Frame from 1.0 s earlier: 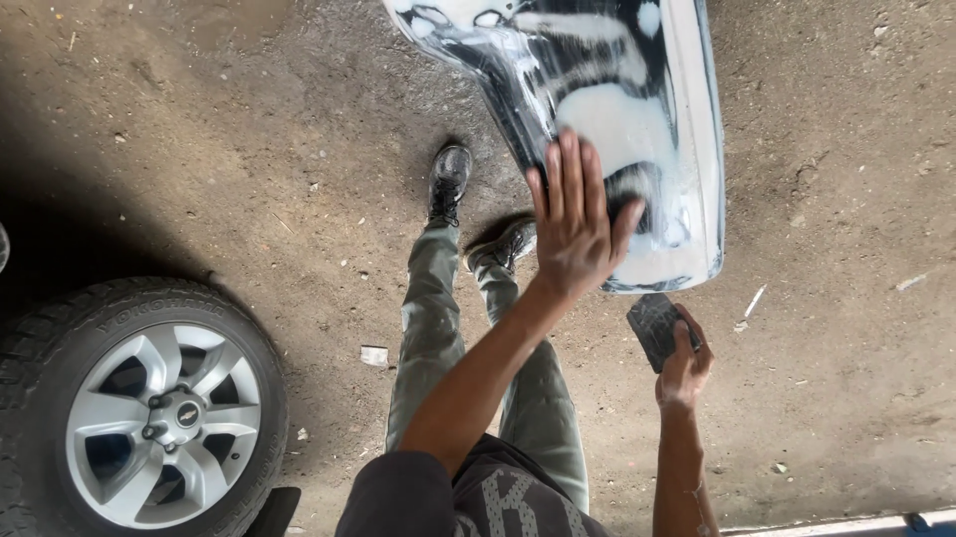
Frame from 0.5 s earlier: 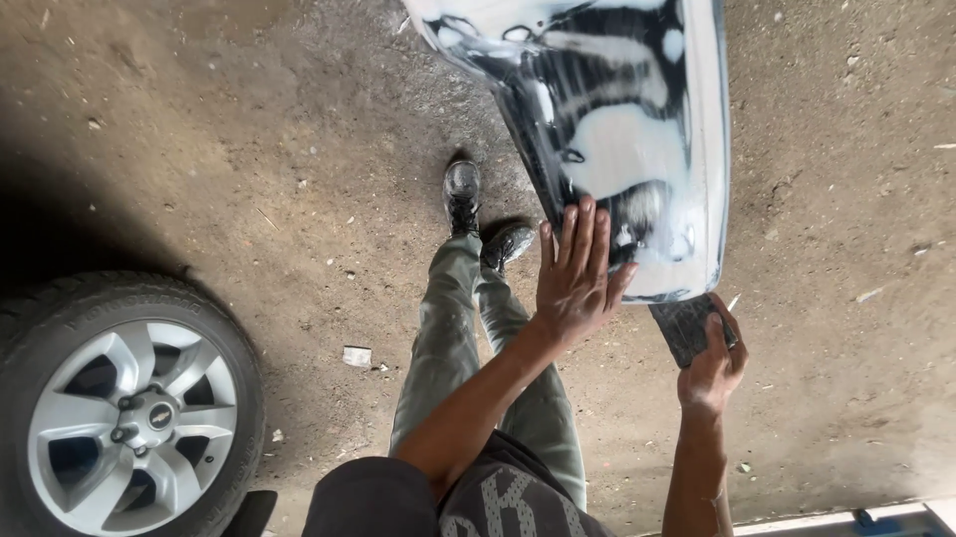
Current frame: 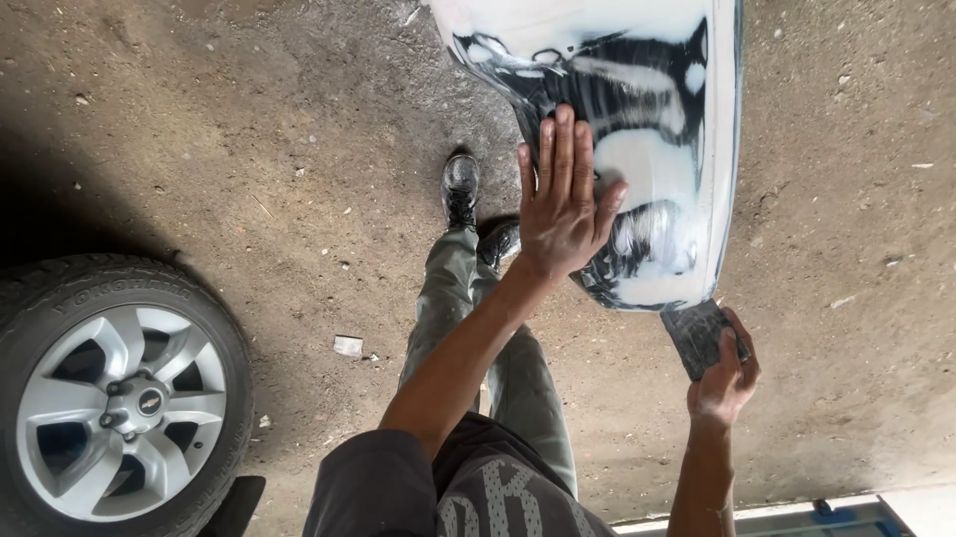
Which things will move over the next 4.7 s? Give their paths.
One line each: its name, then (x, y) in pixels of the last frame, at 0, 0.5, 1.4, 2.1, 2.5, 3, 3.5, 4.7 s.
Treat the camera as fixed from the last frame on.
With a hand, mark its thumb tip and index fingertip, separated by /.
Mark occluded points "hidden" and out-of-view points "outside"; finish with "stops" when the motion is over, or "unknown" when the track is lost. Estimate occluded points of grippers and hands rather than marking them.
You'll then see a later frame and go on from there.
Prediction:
dark gray sanding block: (701, 339) (706, 332) (653, 281) (454, 20) outside outside (532, 93) (486, 100)
left hand: (631, 183)/(595, 117) (621, 265)/(593, 208) (649, 297)/(676, 272) (495, 25)/outside outside outside (545, 67)/(469, 39) (478, 67)/(419, 57)
right hand: (725, 335)/(726, 312) (726, 332)/(728, 309) (687, 255)/(667, 237) outside outside outside outside outside

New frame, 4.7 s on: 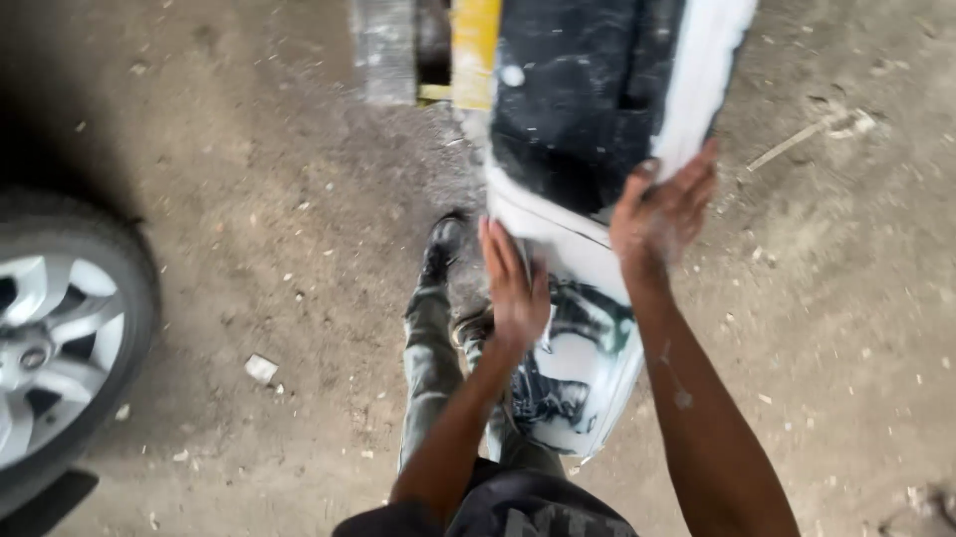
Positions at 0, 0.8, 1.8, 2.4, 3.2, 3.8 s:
dark gray sanding block: (521, 264) (518, 258) (501, 235) (502, 199) (526, 256) (479, 214)
left hand: (527, 243)/(484, 212) (535, 242)/(493, 201) (513, 210)/(486, 180) (510, 196)/(487, 163) (544, 248)/(508, 212) (492, 207)/(496, 184)
right hand: (649, 167)/(717, 149) (658, 193)/(721, 178) (668, 193)/(733, 171) (676, 199)/(741, 172) (667, 180)/(732, 168) (681, 257)/(732, 249)

